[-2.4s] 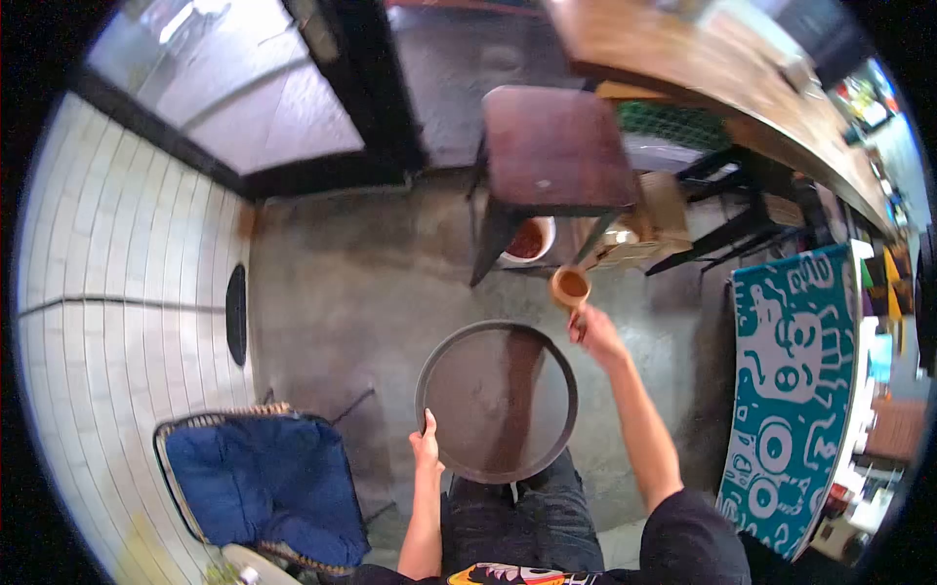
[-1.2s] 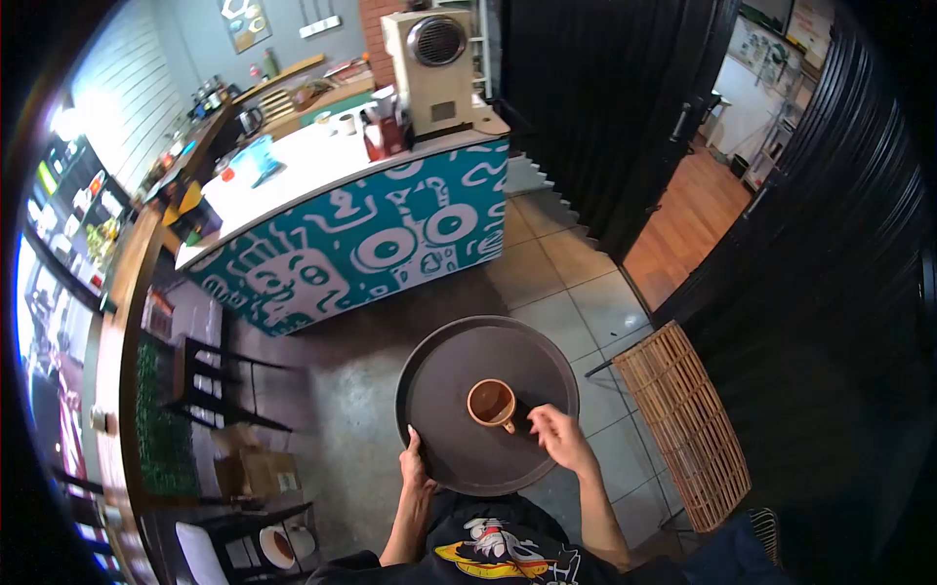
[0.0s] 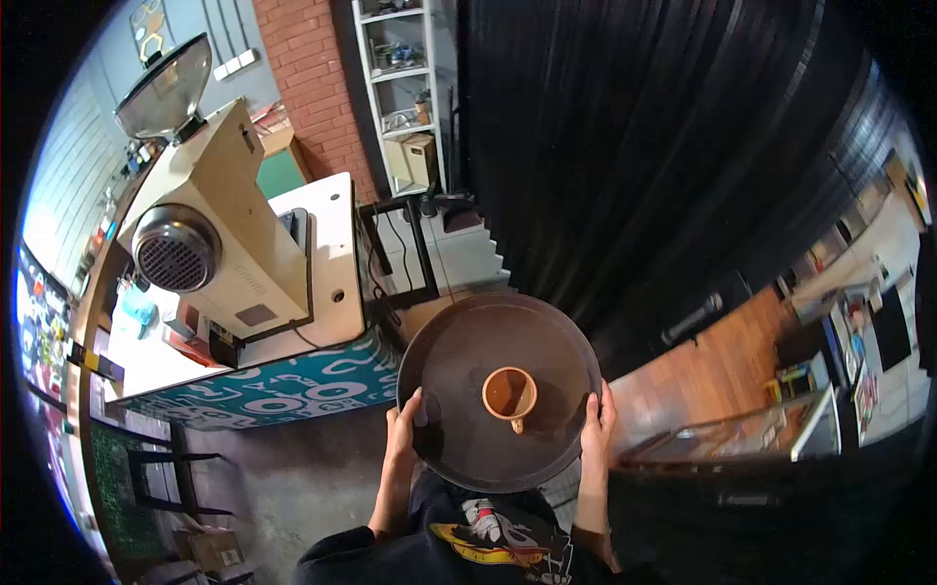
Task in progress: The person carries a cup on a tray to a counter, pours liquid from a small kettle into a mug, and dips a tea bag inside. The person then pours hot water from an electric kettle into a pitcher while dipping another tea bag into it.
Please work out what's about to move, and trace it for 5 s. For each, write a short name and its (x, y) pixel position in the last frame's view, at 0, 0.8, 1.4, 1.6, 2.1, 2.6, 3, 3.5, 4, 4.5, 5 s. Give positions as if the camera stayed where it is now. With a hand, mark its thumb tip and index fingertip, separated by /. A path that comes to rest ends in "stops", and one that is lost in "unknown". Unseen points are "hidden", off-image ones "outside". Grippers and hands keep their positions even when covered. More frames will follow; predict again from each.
round dark serving tray: (499, 392) (480, 167) (420, 108) (395, 100) (326, 113) (271, 131) (253, 149) (247, 144) (247, 143) (246, 145) hidden
brown ceramic mug: (509, 395) (487, 188) (426, 122) (402, 112) (333, 126) (279, 142) (262, 157) (257, 150) (257, 147) (228, 162) (177, 226)
left hand: (414, 388)/(424, 391) (427, 194)/(431, 204) (389, 148)/(391, 154) (370, 137)/(373, 142) (311, 152)/(314, 160) (260, 167)/(263, 170) (243, 182)/(247, 184) (239, 176)/(244, 178) (243, 175)/(247, 185) (224, 192)/(228, 196) (191, 231)/(191, 240)
right hand: (593, 391)/(596, 374) (543, 192)/(548, 191) (464, 108)/(463, 109) (434, 98)/(431, 100) (355, 109)/(352, 114) (301, 128)/(307, 131) (282, 144)/(286, 144) (276, 137)/(276, 135) (263, 150)/(264, 153) (235, 167)/(237, 168) (185, 222)/(191, 220)

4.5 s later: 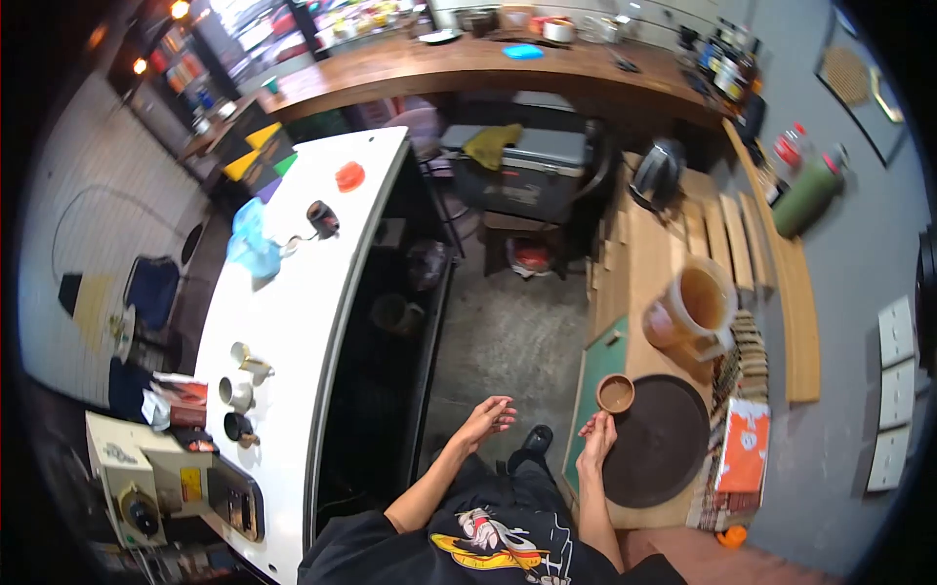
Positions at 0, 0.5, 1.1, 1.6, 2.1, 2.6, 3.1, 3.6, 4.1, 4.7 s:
brown ceramic mug: (615, 395) (325, 337) (276, 337) (268, 340) (253, 343) (249, 346) (242, 352) stops
left hand: (505, 397)/(512, 397) (321, 369)/(329, 359) (261, 382)/(263, 371) (264, 364)/(263, 361) (254, 367)/(252, 367) (250, 371)/(247, 373) (247, 379)/(242, 379) (242, 382)/(236, 382) (245, 414)/(241, 412) (251, 437)/(255, 438)
right hand: (603, 408)/(596, 414) (342, 349)/(350, 363) (289, 341)/(296, 352) (279, 341)/(289, 351) (263, 343)/(274, 352) (258, 343)/(269, 350) (251, 348)/(262, 356) (251, 355)/(263, 360) (263, 361)/(271, 363) (270, 400)/(280, 405)

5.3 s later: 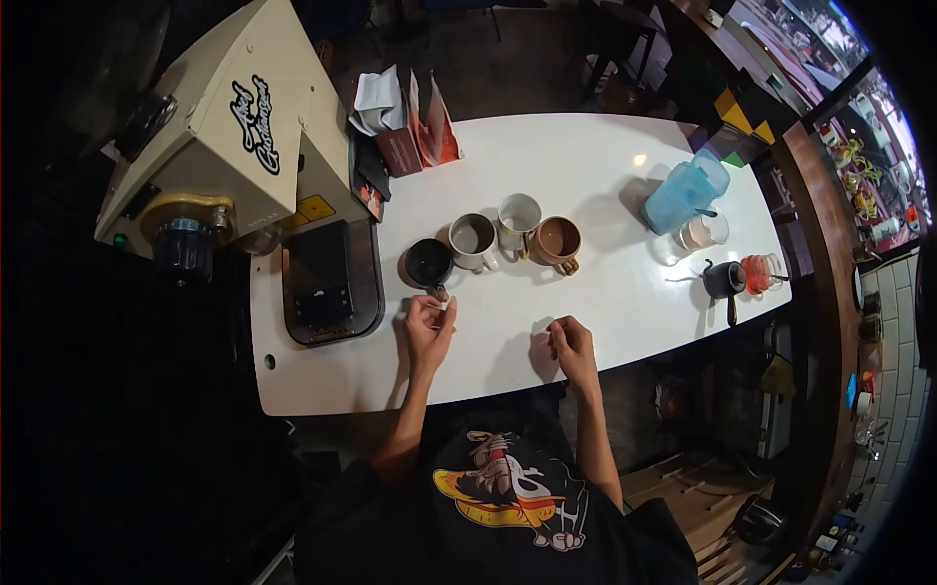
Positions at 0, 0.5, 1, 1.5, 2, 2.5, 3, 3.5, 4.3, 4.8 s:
off-white mug with grey interior: (473, 240) (473, 240) (473, 240) (478, 266) (477, 289) (473, 297) (474, 297) (484, 333) (633, 310) (655, 293)
white mug with gold handle: (518, 218) (518, 218) (518, 218) (518, 218) (516, 224) (528, 264) (534, 277) stops
left hand: (453, 300)/(444, 301) (507, 278)/(494, 268) (496, 270)/(497, 260) (484, 299)/(490, 301) (474, 314)/(478, 330) (452, 316)/(461, 332) (455, 313)/(466, 329) (463, 332)/(458, 354) (638, 307)/(630, 328) (663, 292)/(658, 312)
right hand: (554, 319)/(549, 330) (588, 330)/(580, 339) (551, 292)/(546, 280) (524, 256)/(527, 241) (521, 255)/(518, 256) (539, 293)/(536, 294) (551, 311)/(557, 299) (587, 335)/(588, 329) (732, 325)/(764, 306) (726, 301)/(748, 271)

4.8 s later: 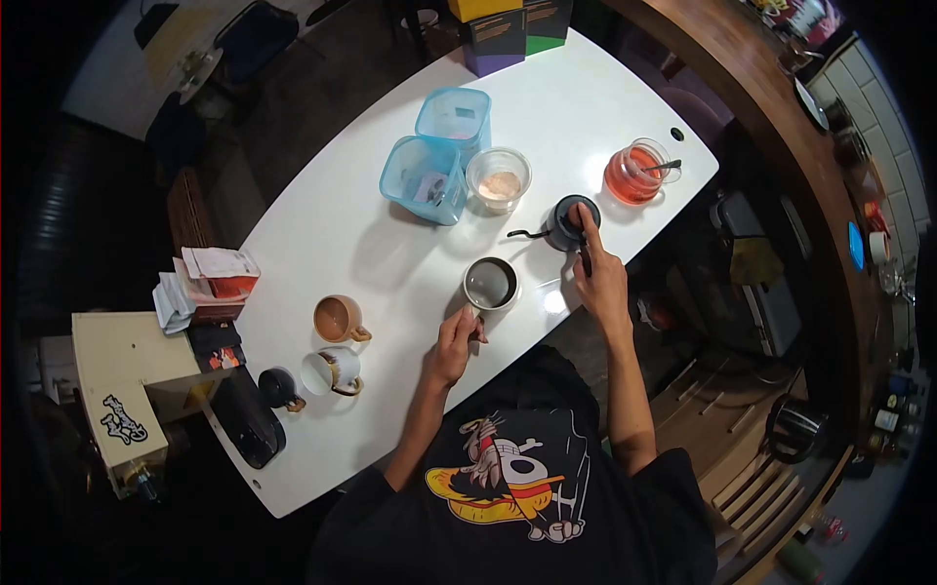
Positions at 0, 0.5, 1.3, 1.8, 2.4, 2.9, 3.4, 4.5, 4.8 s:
off-white mug with grey interior: (490, 285) (500, 269) stops
small black gooseneck kettle: (572, 222) (589, 210) (561, 200) (553, 208) (546, 213) (563, 203) (557, 208) stops
left hand: (466, 306)/(480, 325) (475, 289)/(485, 310) stops
right hand: (579, 256)/(587, 202) (611, 256)/(594, 202) (589, 249)/(539, 213) (580, 255)/(527, 224) (575, 257)/(522, 232) (593, 254)/(540, 227) (588, 257)/(532, 231) (590, 263)/(526, 240) (588, 265)/(525, 246)

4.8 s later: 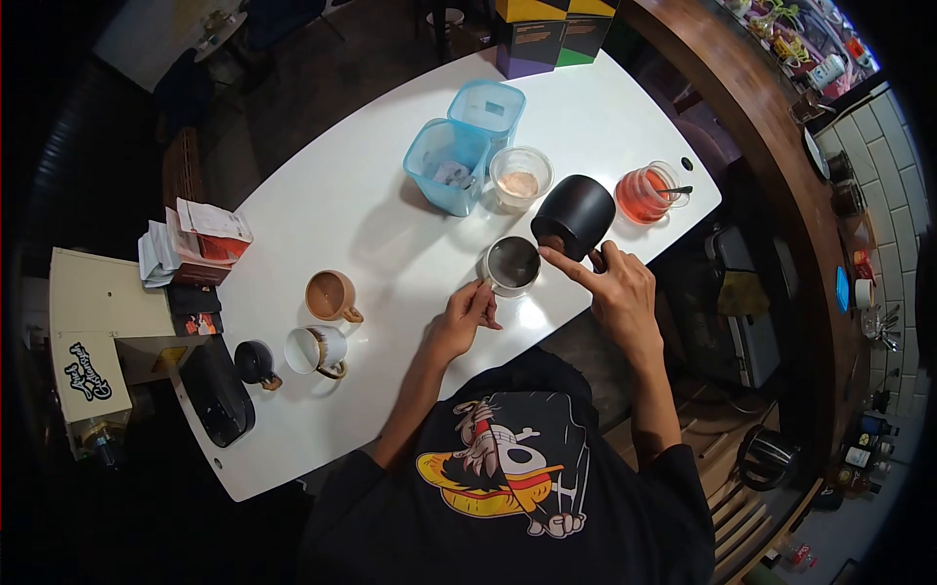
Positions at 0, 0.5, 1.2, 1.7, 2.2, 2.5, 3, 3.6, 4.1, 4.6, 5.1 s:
off-white mug with grey interior: (511, 265) (512, 264) (511, 264) (511, 265) (512, 263) (510, 262) (502, 259) (498, 260) (501, 261) (516, 305) (590, 423)
small black gooseneck kettle: (574, 216) (568, 216) (574, 218) (584, 223) (594, 226) (594, 238) (599, 238) (598, 224) stops
left hand: (486, 280)/(495, 302) (487, 280)/(493, 302) (486, 281)/(493, 303) (486, 281)/(495, 300) (483, 279)/(494, 298) (480, 274)/(489, 295) (470, 269)/(479, 290) (467, 267)/(481, 284) (478, 265)/(479, 296) (486, 310)/(480, 342) (568, 417)/(547, 436)

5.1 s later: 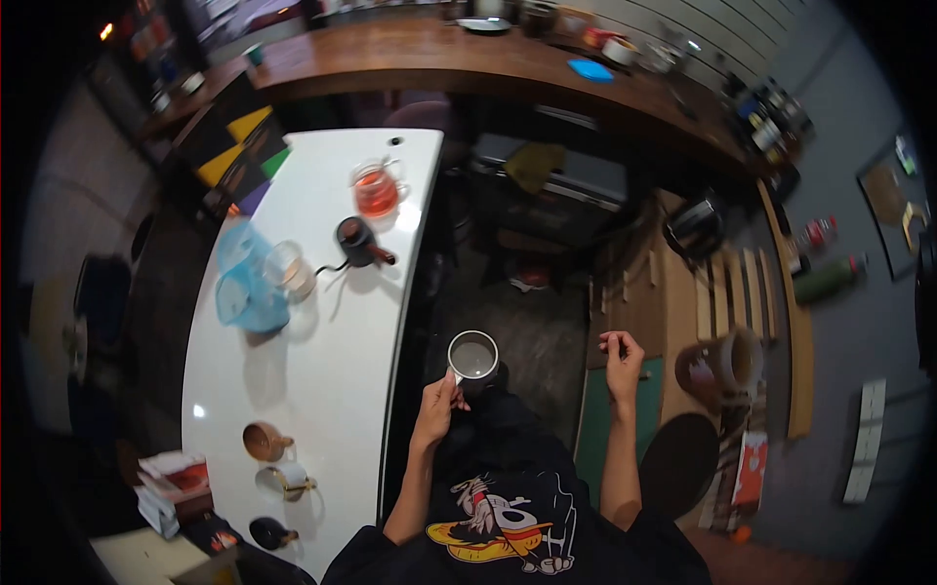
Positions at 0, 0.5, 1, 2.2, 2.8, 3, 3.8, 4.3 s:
off-white mug with grey interior: (473, 355) (610, 345) (699, 316) (707, 305) (705, 304) (705, 305) (702, 297) (698, 293)
clear plastic pitcher of tea: (720, 367) (720, 367) (720, 367) (726, 357) (725, 354) (726, 352) (726, 334) (728, 325)
left hand: (448, 368)/(458, 394) (593, 345)/(580, 370) (690, 314)/(676, 332) (699, 301)/(688, 317) (696, 299)/(685, 316) (696, 299)/(685, 316) (694, 294)/(684, 311) (689, 290)/(681, 307)
right hand: (610, 329)/(600, 335) (714, 411)/(709, 407) (759, 397)/(750, 390) (752, 377)/(742, 389) (752, 375)/(743, 388) (753, 372)/(745, 388) (756, 353)/(748, 370) (759, 342)/(751, 359)

